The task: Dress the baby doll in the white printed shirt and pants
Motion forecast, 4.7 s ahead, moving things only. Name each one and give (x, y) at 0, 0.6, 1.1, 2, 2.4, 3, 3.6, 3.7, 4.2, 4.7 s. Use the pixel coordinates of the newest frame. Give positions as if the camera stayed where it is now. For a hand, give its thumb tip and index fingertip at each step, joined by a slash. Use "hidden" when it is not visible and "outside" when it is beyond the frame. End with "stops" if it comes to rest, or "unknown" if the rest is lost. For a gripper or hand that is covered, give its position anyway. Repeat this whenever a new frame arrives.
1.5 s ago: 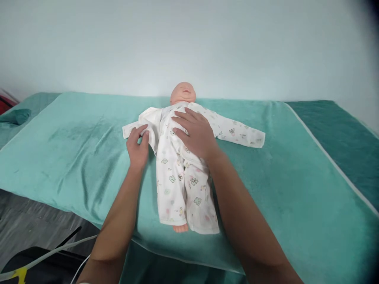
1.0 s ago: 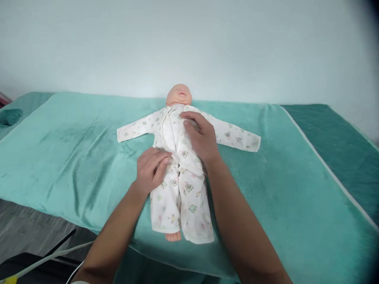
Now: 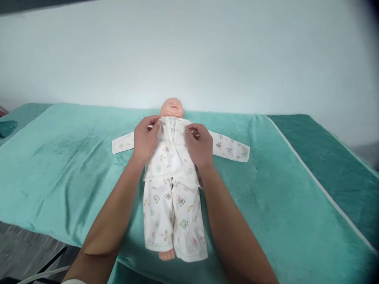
left hand: (161, 122)/(164, 120) (167, 120)/(168, 120) (168, 115)/(167, 116) (172, 118)/(175, 116) (174, 121)/(175, 116) (170, 121)/(174, 119) (169, 122)/(175, 122) (169, 121)/(175, 122) (169, 130)/(172, 131) (173, 133)/(172, 135)
right hand: (189, 132)/(187, 129) (177, 126)/(181, 126) (182, 120)/(182, 123) (175, 123)/(175, 120) (175, 127)/(174, 122) (173, 130)/(177, 123) (175, 130)/(173, 129) (174, 130)/(171, 130) (175, 139)/(174, 137) (179, 132)/(180, 134)

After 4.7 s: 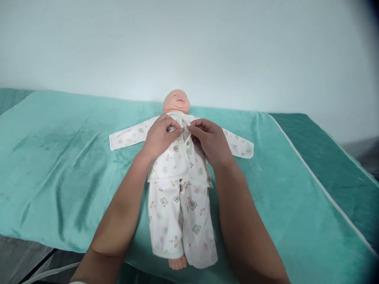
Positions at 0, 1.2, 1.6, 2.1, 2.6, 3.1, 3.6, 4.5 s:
right hand: (188, 128)/(189, 130) (181, 133)/(182, 127) (181, 136)/(181, 126) (187, 130)/(186, 128) (187, 131)/(185, 129) (187, 132)/(185, 130) stops

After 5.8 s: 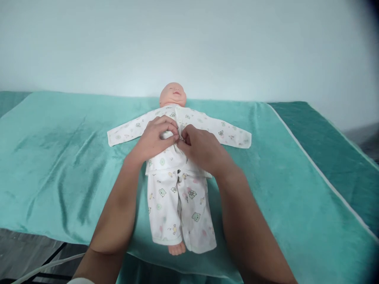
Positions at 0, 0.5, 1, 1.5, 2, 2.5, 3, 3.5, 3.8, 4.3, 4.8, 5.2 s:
left hand: (177, 136)/(178, 139) (184, 138)/(181, 141) (183, 136)/(179, 139) (184, 137)/(178, 139) (183, 137)/(178, 135) (183, 141)/(179, 136) (166, 119)/(169, 116) (178, 121)/(182, 109) (178, 119)/(179, 107) (180, 120)/(182, 108) (178, 120)/(179, 108) (176, 119)/(178, 110)
right hand: (181, 141)/(188, 143) (191, 138)/(195, 140) (184, 135)/(189, 143) (182, 138)/(185, 141) (178, 144)/(184, 138) (180, 137)/(182, 134) (195, 120)/(193, 118) (185, 125)/(179, 121) (181, 125)/(179, 113) (177, 120)/(172, 110) (178, 121)/(172, 111) (182, 120)/(176, 114)

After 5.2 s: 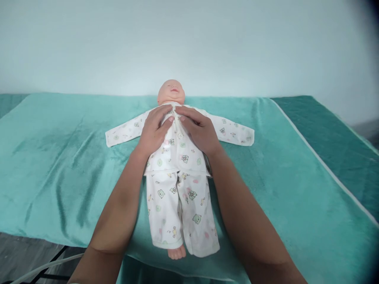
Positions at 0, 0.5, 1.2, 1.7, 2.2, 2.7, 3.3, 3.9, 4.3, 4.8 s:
left hand: (174, 117)/(176, 108) (149, 121)/(151, 114) (110, 147)/(110, 138) (103, 146)/(107, 138) (139, 163)/(144, 155) (149, 198)/(152, 194) (158, 234)/(164, 238) (166, 242)/(163, 234) (162, 241)/(165, 236) (150, 242)/(156, 240)
right hand: (180, 118)/(174, 112) (196, 121)/(194, 112) (242, 140)/(249, 132) (250, 137)/(252, 125) (195, 178)/(198, 149) (200, 224)/(204, 190) (211, 229)/(202, 229) (183, 252)/(178, 245) (175, 231)/(171, 233) (183, 255)/(171, 252)

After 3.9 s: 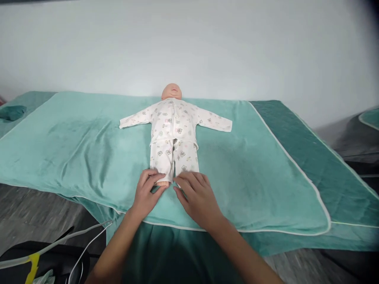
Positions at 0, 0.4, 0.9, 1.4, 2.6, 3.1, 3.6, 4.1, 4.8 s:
left hand: (166, 185)/(164, 176) (163, 183)/(165, 177) (154, 188)/(160, 182) (145, 166)/(147, 161) (157, 117)/(159, 113) (160, 118)/(158, 113) (160, 119)/(159, 114) (140, 119)/(141, 117) (132, 123)/(129, 120)
right hand: (177, 186)/(174, 181) (172, 178)/(170, 178) (177, 190)/(169, 185) (196, 184)/(193, 181) (191, 121)/(192, 124) (193, 120)/(190, 123) (196, 120)/(193, 121) (220, 125)/(227, 124) (224, 126)/(237, 117)

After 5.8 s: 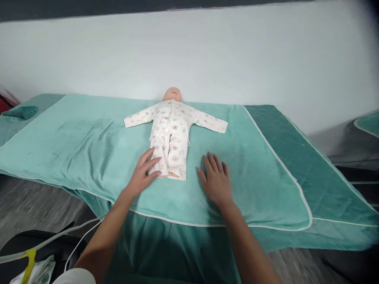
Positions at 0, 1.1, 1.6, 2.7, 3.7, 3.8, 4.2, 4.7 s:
white diaper with teal print: (40, 271) (40, 271) (40, 271) (40, 271) outside outside (107, 187) (129, 149)
left hand: (160, 172)/(161, 159) (161, 172)/(167, 163) (163, 176)/(160, 163) (142, 184)/(142, 181) unknown
right hand: (198, 169)/(201, 156) (181, 179)/(182, 180) (177, 178)/(180, 176) (180, 185)/(174, 179) (196, 155)/(193, 153) (196, 156)/(193, 153) (157, 195)/(159, 167) (139, 174)/(156, 138)

